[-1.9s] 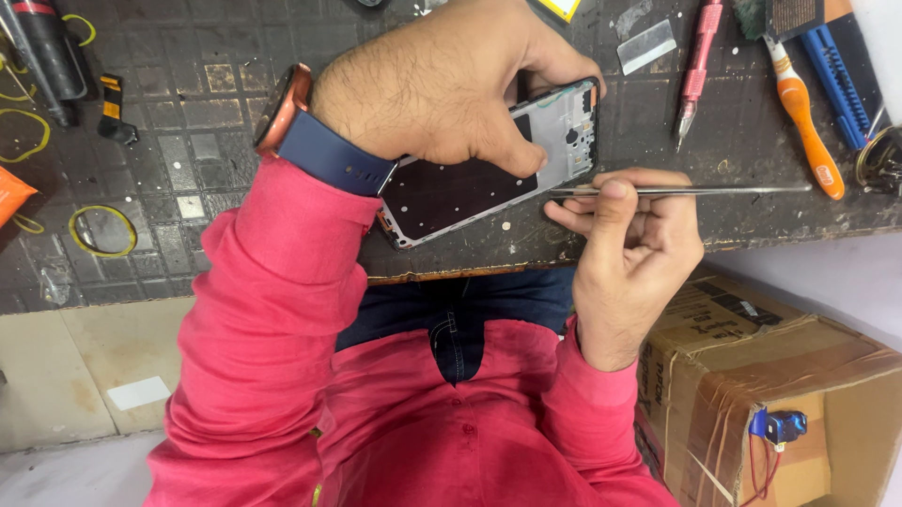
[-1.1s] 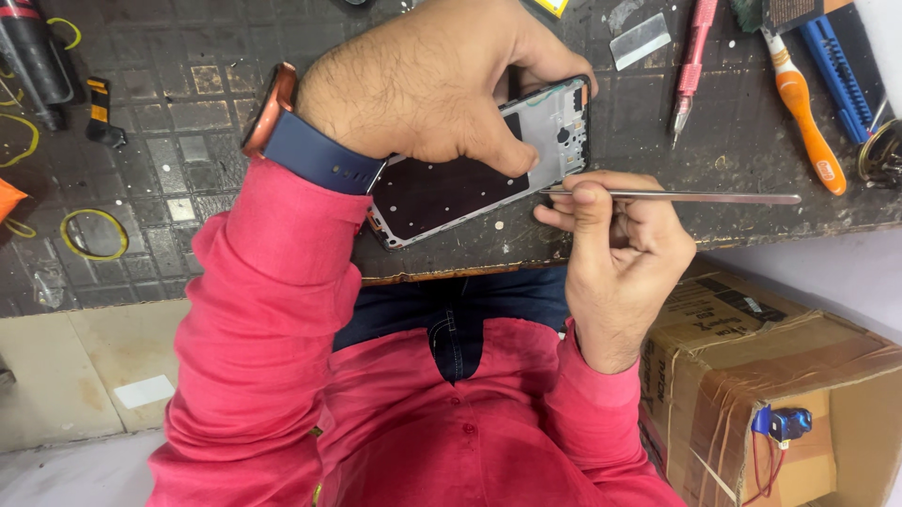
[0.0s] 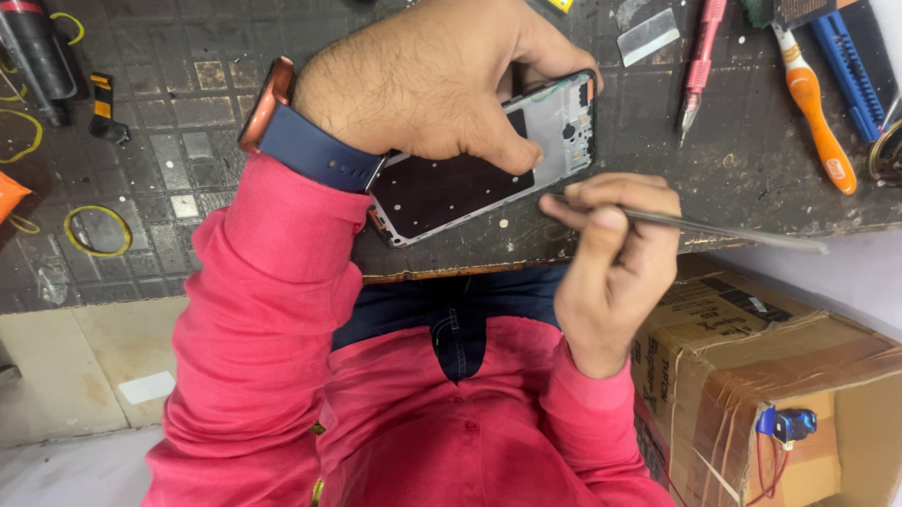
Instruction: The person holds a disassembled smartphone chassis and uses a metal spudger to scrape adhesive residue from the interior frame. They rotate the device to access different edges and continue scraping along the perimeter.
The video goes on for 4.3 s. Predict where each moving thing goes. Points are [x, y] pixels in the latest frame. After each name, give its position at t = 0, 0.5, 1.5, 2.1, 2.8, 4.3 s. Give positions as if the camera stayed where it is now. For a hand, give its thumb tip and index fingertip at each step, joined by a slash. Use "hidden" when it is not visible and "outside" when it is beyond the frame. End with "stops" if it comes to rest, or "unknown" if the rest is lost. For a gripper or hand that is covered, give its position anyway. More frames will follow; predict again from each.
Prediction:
gray and black smartphone chassis: [483, 163] [474, 157] [498, 208] [574, 149] [495, 162] [499, 154]
slim metal spudger: [691, 225] [559, 219] [625, 264] [828, 220] [662, 351] [616, 359]
left hand: [524, 166]/[569, 120] [531, 162]/[574, 116] [544, 206]/[608, 139] [611, 103]/[624, 4] [503, 100]/[465, 29] [507, 92]/[478, 27]
right hand: [607, 202]/[595, 200] [554, 198]/[539, 178] [626, 238]/[628, 219] [778, 200]/[748, 181] [608, 282]/[632, 285] [587, 275]/[592, 288]

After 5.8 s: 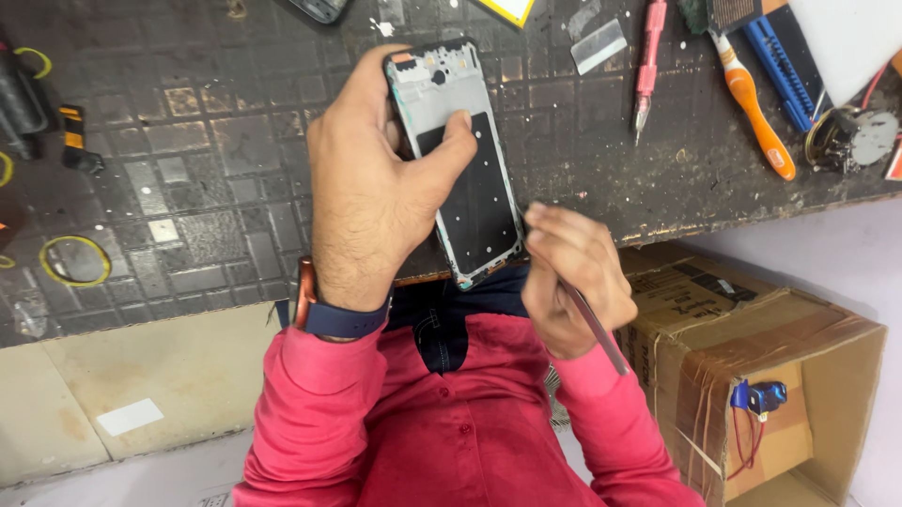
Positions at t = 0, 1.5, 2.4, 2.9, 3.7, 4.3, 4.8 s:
slim metal spudger: [575, 297] [621, 205] [604, 220] [586, 235] [584, 210] [582, 198] [608, 158]
right hand: [534, 221]/[540, 230] [546, 172]/[559, 172] [534, 183]/[542, 187] [525, 186]/[527, 186] [517, 160]/[518, 155] [508, 153]/[511, 152] [527, 119]/[535, 112]

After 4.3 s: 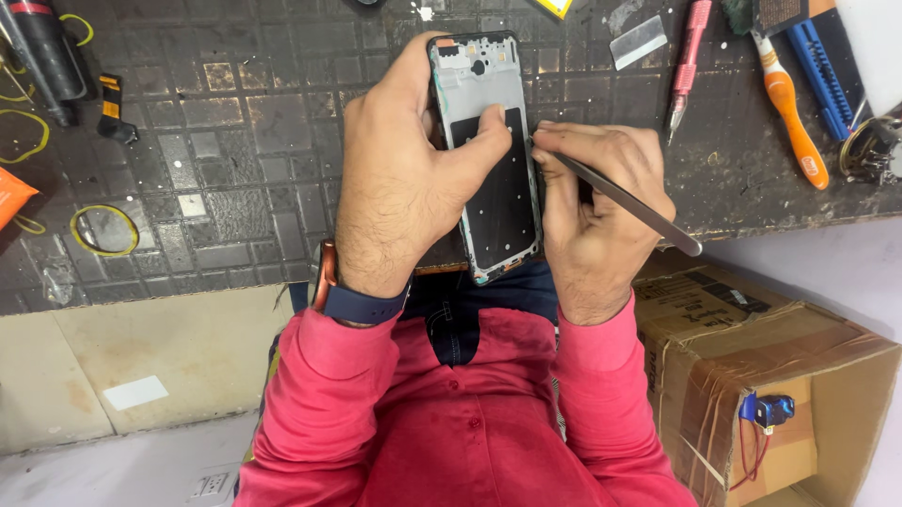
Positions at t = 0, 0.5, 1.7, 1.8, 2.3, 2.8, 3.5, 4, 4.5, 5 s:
gray and black smartphone chassis: [485, 156] [485, 166] [500, 197] [493, 190] [424, 199] [413, 198] [411, 188] [412, 187] stops
slim metal spudger: [615, 193] [645, 152] [753, 124] [766, 135] [693, 175] [631, 225] [619, 248] [620, 232] [614, 223] [619, 198]
left hand: [498, 105]/[476, 54] [498, 109]/[472, 54] [517, 262]/[446, 126] [512, 257]/[434, 125] [451, 268]/[373, 132] [439, 256]/[363, 132] [438, 244]/[362, 123] [443, 238]/[361, 123] [445, 233]/[362, 127] [445, 230]/[364, 122]
right hand: [540, 142]/[545, 140] [563, 106]/[572, 100] [677, 117]/[655, 82] [682, 126]/[683, 88] [623, 165]/[631, 149] [571, 209]/[582, 202] [562, 204]/[574, 205] [559, 196]/[565, 198] [555, 195]/[560, 197] [546, 186]/[558, 185]

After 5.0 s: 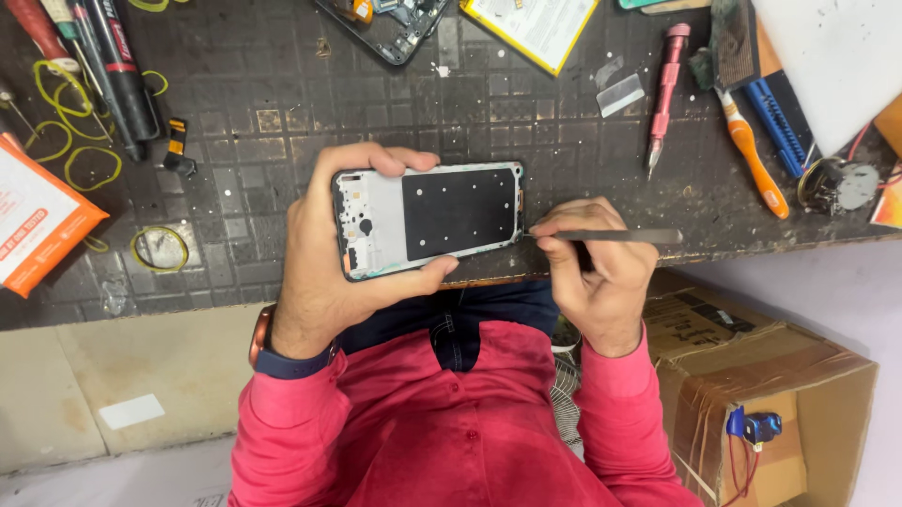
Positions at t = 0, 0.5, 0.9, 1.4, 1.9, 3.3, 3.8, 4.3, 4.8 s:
slim metal spudger: [602, 235] [604, 261] [650, 251] [616, 187] [610, 196] [612, 203] [608, 153] [604, 152] [625, 129]
right hand: [540, 223]/[551, 223] [541, 222]/[552, 222] [589, 230]/[590, 210] [579, 174]/[586, 161] [561, 177]/[570, 171] [557, 178]/[562, 179] [550, 168]/[558, 172] [545, 174]/[552, 175] [553, 174]/[553, 178]

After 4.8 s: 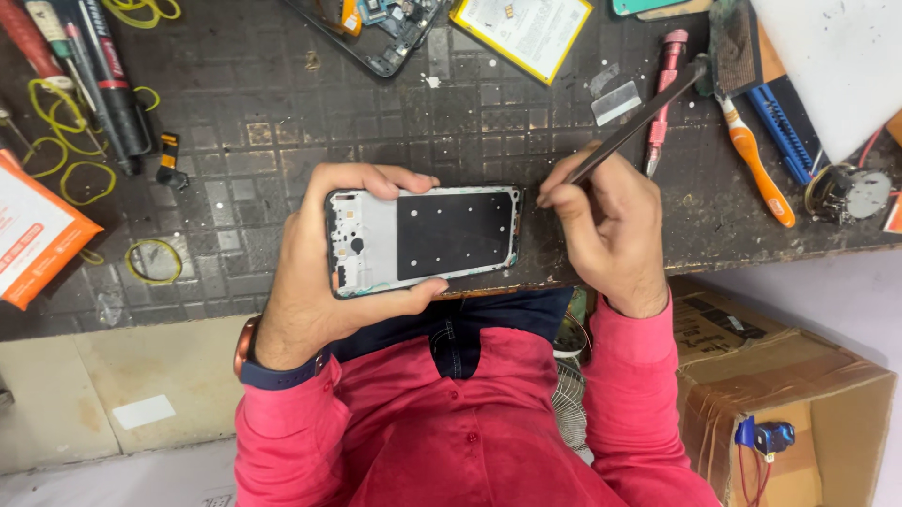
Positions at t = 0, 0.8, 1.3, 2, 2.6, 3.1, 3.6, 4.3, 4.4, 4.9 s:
gray and black smartphone chassis: [423, 238] [425, 240] [428, 238] [427, 238] [427, 239] [424, 237] [435, 245] [470, 216] [468, 210] [466, 195]
slim metal spudger: [622, 135] [618, 148] [616, 148] [602, 145] [591, 148] [596, 201] [648, 201] [668, 194] [661, 186] [611, 255]
left hand: [444, 284]/[385, 190] [444, 287]/[388, 193] [446, 287]/[389, 192] [448, 286]/[390, 189] [449, 286]/[390, 194] [445, 285]/[391, 190] [457, 304]/[408, 150] [459, 191]/[460, 134] [457, 177]/[454, 157] [463, 146]/[444, 155]
right hand: [549, 181]/[550, 184] [564, 167]/[570, 163] [562, 168]/[567, 164] [546, 173]/[554, 174] [542, 179]/[554, 181] [540, 185]/[548, 180] [568, 171]/[593, 163] [588, 178]/[615, 160] [585, 180]/[610, 164] [586, 255]/[591, 245]

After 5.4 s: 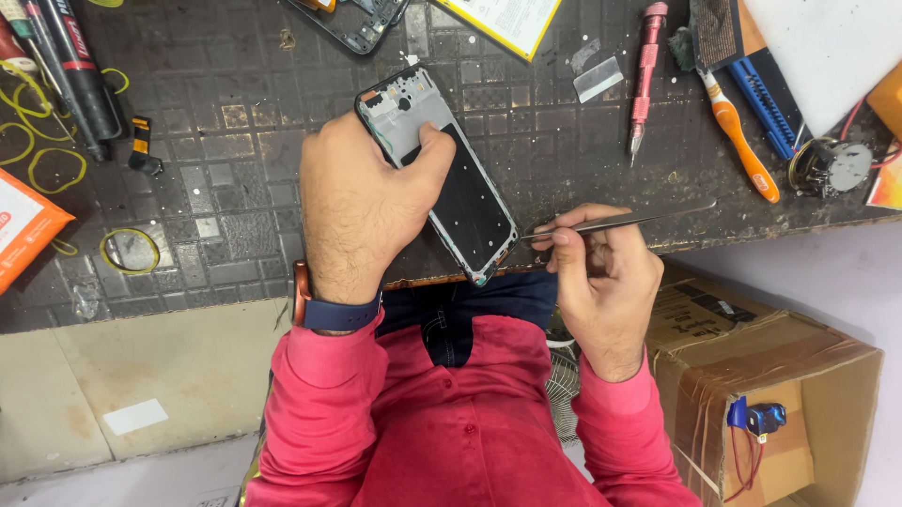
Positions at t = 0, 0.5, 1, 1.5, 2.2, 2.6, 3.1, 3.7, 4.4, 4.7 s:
gray and black smartphone chassis: [438, 173] [438, 173] [435, 172] [442, 176] [439, 181] [438, 188] stops
slim metal spudger: [617, 221] [594, 270] [573, 280] [588, 264] [563, 268] [628, 252] [646, 250] [585, 303] stops
left hand: [432, 124]/[417, 138] [432, 123]/[416, 138] [431, 120]/[414, 134] [439, 129]/[421, 137] [436, 131]/[425, 127] [441, 136]/[427, 134] [449, 145]/[432, 144] [445, 144]/[435, 136] stops
right hand: [562, 226]/[567, 217] [540, 241]/[550, 238] [527, 235]/[532, 233] [526, 233]/[534, 228] [519, 223]/[521, 220] [559, 225]/[558, 214] [585, 237]/[576, 231] [536, 280]/[551, 273] stops

